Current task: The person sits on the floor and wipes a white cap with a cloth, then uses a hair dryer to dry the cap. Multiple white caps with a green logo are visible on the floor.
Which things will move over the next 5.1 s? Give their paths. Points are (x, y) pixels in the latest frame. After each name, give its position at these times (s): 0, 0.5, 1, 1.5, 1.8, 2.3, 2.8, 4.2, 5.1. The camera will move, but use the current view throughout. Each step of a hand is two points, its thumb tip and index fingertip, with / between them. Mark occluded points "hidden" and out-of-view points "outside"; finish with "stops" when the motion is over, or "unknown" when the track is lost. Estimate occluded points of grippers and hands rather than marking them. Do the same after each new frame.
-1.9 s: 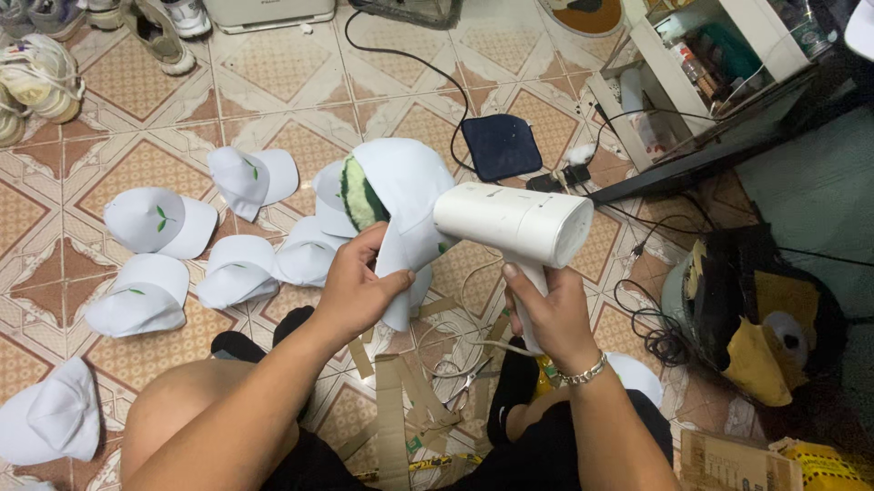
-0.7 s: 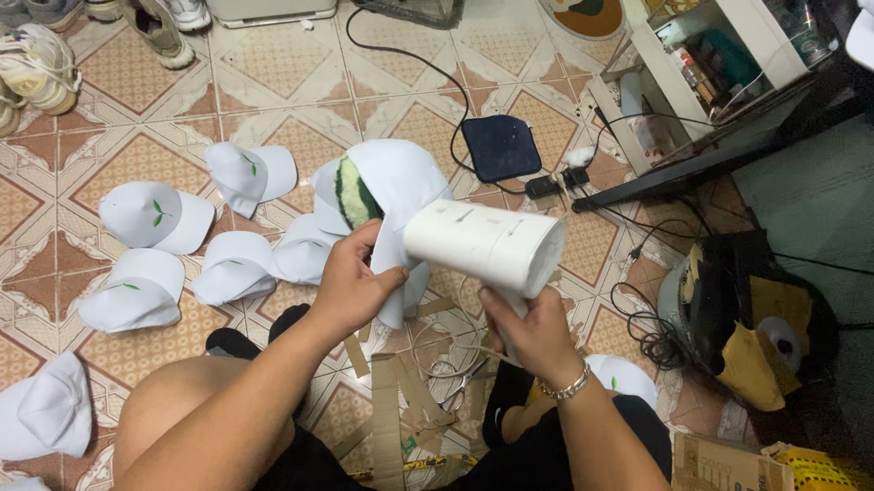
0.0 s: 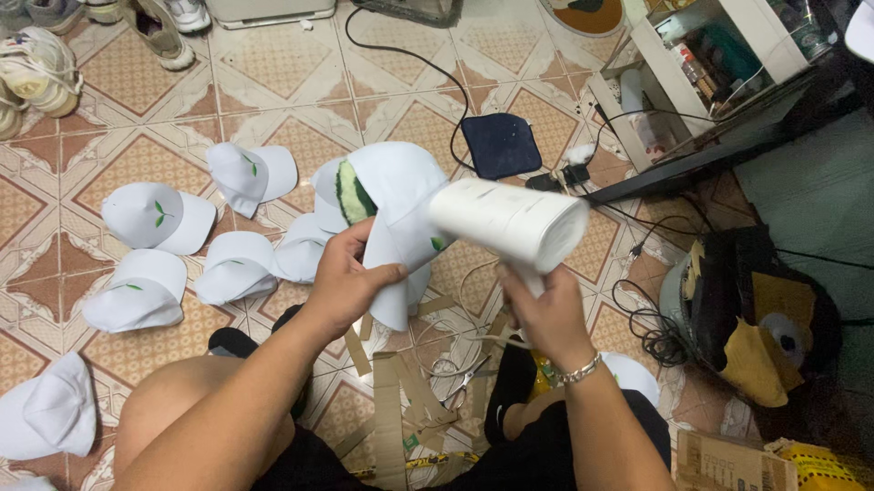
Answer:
white cap with green sprout logo and green padding inside: (400, 211) (428, 236) (460, 247) (466, 230) (446, 242) (455, 244) (464, 235) (442, 210) (395, 189)
white handheld garment steamer: (509, 224) (590, 204) (551, 195) (548, 193) (540, 197) (529, 193) (552, 191) (575, 193) (497, 235)
left hand: (404, 271)/(406, 228) (353, 240)/(394, 200) (420, 261)/(430, 237) (350, 289)/(435, 255) (458, 318)/(472, 291) (458, 342)/(475, 305) (360, 256)/(436, 241) (411, 229)/(425, 232) (406, 238)/(407, 216)
right hand: (501, 272)/(502, 268) (549, 232)/(544, 229) (528, 217)/(502, 212) (524, 215)/(496, 210) (514, 216)/(491, 213) (502, 218)/(475, 216) (524, 217)/(498, 208) (538, 203)/(530, 213) (487, 279)/(482, 277)

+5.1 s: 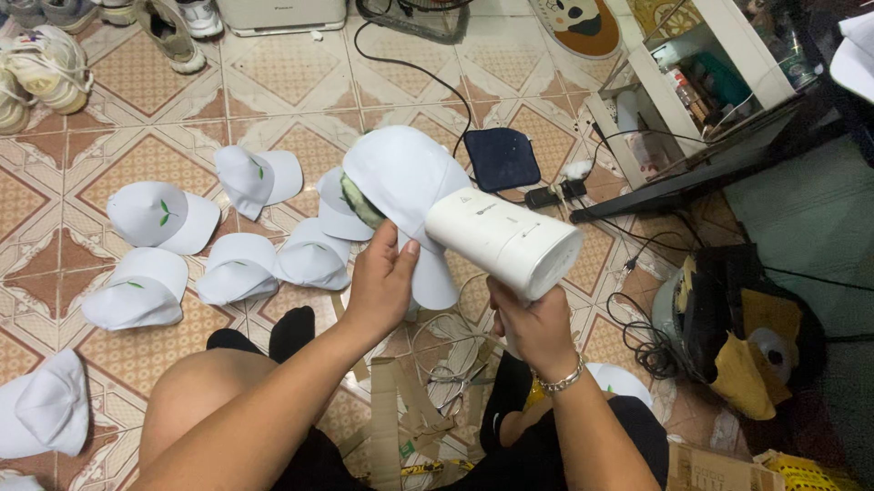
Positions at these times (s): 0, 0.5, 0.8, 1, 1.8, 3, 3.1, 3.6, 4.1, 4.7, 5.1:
white handheld garment steamer: (503, 243) (484, 266) (509, 246) (492, 263) (490, 265) (487, 267) (486, 267) (491, 267) (494, 270) (504, 256) (496, 269)
left hand: (416, 242)/(417, 221) (404, 236)/(413, 223) (405, 234)/(402, 250) (407, 234)/(404, 251) (405, 235)/(404, 253) (402, 233)/(398, 252) (402, 233)/(401, 250) (405, 235)/(407, 245) (407, 235)/(410, 244) (408, 238)/(409, 247) (408, 237)/(406, 251)
right hand: (492, 284)/(487, 283) (490, 298)/(488, 285) (502, 288)/(498, 281) (497, 296)/(493, 286) (493, 297)/(490, 279) (468, 323)/(480, 286) (469, 322)/(483, 285) (471, 315)/(484, 285) (474, 307)/(481, 279) (488, 289)/(489, 266) (485, 300)/(483, 274)

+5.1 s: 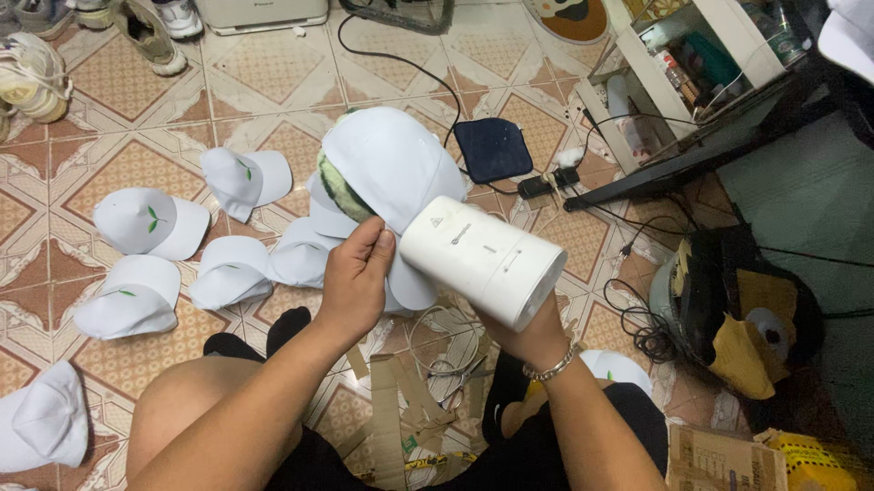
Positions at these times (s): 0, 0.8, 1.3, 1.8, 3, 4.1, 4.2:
white cap with green sprout logo and green padding inside: (392, 181) (390, 180) (390, 180) (399, 188) (411, 222) (440, 256) (446, 261)
white handheld garment steamer: (483, 262) (499, 246) (486, 260) (506, 246) (590, 205) (586, 213) (575, 210)
left hand: (392, 233)/(391, 248) (394, 238)/(393, 250) (392, 235)/(389, 251) (400, 245)/(407, 239) (358, 216)/(383, 222) (367, 215)/(409, 229) (375, 218)/(415, 225)
right hand: (473, 293)/(470, 267) (474, 288)/(481, 259) (471, 296)/(471, 272) (478, 286)/(486, 260) (589, 238)/(565, 250) (551, 230)/(531, 228) (548, 236)/(523, 226)

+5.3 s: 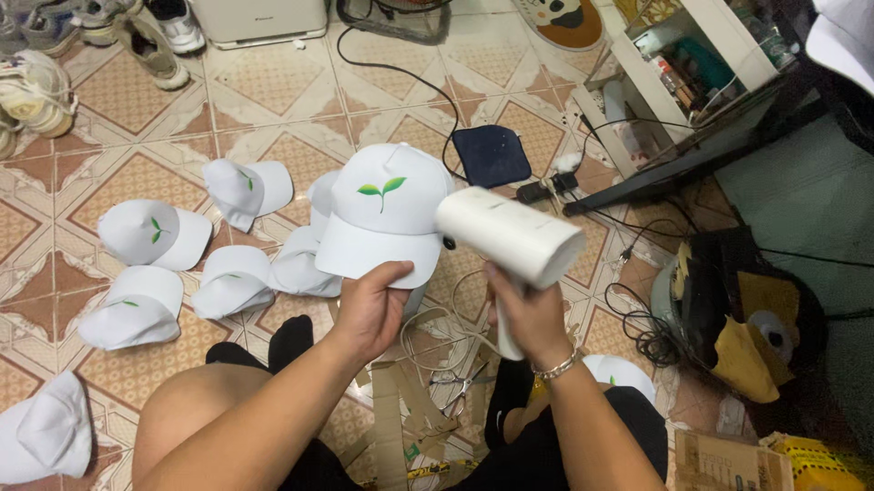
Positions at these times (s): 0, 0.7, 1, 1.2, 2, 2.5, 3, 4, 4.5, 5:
white handheld garment steamer: (511, 237) (489, 252) (507, 239) (489, 251) (498, 245) (502, 240) (505, 240) (519, 238) (511, 239) (492, 251)
left hand: (404, 265)/(397, 232) (424, 286)/(425, 270) (427, 288)/(426, 273) (424, 286)/(424, 269) (420, 285)/(419, 267) (412, 280)/(407, 262) (403, 282)/(401, 255) (392, 281)/(391, 252) (383, 271)/(382, 233) (390, 271)/(389, 245)
right hand: (488, 269)/(491, 263) (470, 284)/(474, 277) (483, 267)/(486, 269) (469, 281)/(473, 275) (472, 273)/(476, 276) (475, 270)/(479, 273) (479, 268)/(483, 270) (492, 267)/(497, 262) (486, 268)/(489, 266) (473, 282)/(480, 269)

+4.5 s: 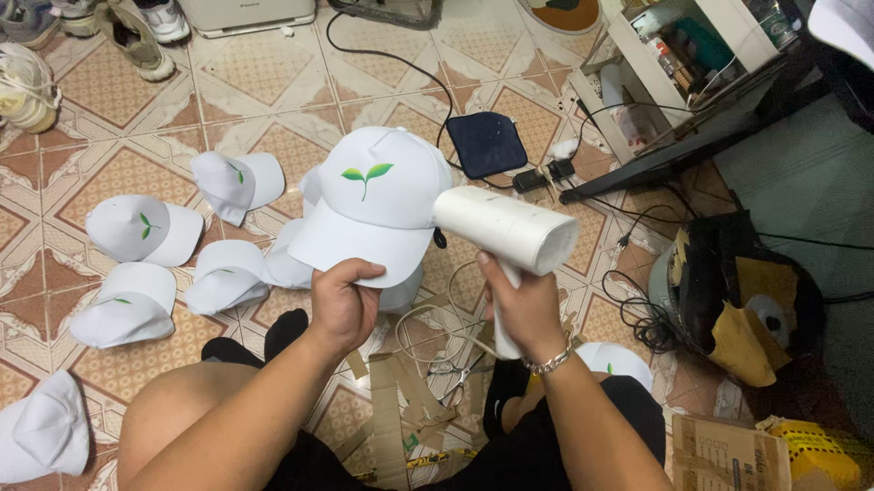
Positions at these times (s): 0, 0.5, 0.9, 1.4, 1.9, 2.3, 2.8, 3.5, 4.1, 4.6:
white cap with green sprout logo and green padding inside: (374, 203) (371, 201) (380, 214) (383, 215) (381, 216) (383, 216) (386, 216) (388, 210) (389, 214) (393, 224)
white handheld garment steamer: (505, 230) (485, 243) (503, 230) (515, 227) (515, 230) (520, 226) (525, 228) (505, 232) (484, 257) (496, 262)
left hand: (374, 266)/(373, 226) (382, 266)/(380, 238) (397, 281)/(398, 273) (381, 281)/(384, 260) (355, 277)/(366, 254) (354, 280)/(364, 267) (351, 284)/(362, 269) (379, 280)/(379, 263) (371, 286)/(383, 253) (366, 282)/(383, 236)
right hand: (479, 260)/(483, 259) (466, 275)/(474, 262) (478, 261)/(483, 249) (490, 258)/(495, 253) (502, 261)/(504, 258) (506, 254)/(507, 250) (514, 259)/(515, 251) (483, 268)/(489, 237) (478, 288)/(485, 249) (501, 294)/(503, 260)

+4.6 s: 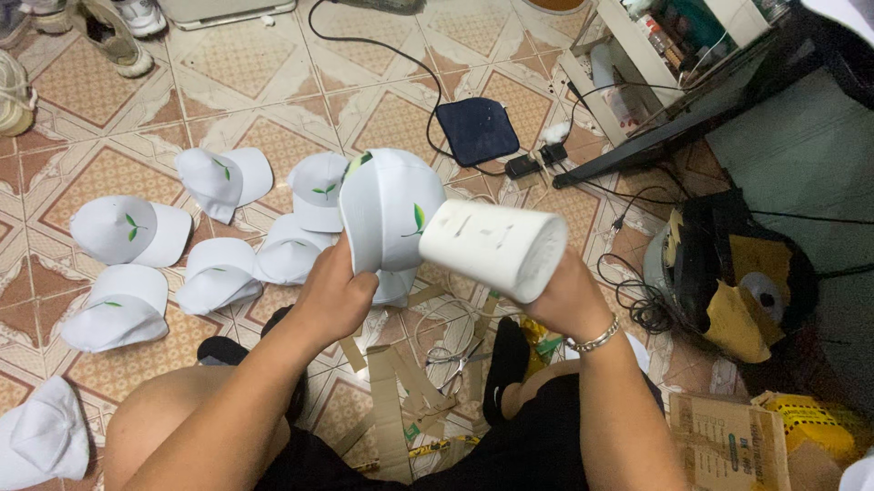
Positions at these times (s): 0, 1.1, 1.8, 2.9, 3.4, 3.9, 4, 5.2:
white cap with green sprout logo and green padding inside: (388, 214) (433, 263) (391, 189) (383, 201) (383, 207) (380, 206) (380, 206) (373, 209)
white handheld garment steamer: (494, 250) (534, 174) (517, 201) (505, 235) (510, 228) (518, 206) (500, 224) (498, 216)
left hand: (364, 274)/(378, 227) (382, 309)/(417, 266) (375, 254)/(382, 215) (322, 258)/(353, 208) (328, 263)/(358, 215) (339, 268)/(365, 217) (340, 269)/(366, 217) (346, 281)/(369, 229)
right hand: (500, 282)/(502, 247) (511, 208)/(502, 203) (493, 236)/(496, 236) (500, 273)/(508, 236) (501, 265)/(511, 225) (496, 254)/(503, 234) (489, 258)/(499, 226) (481, 257)/(489, 242)

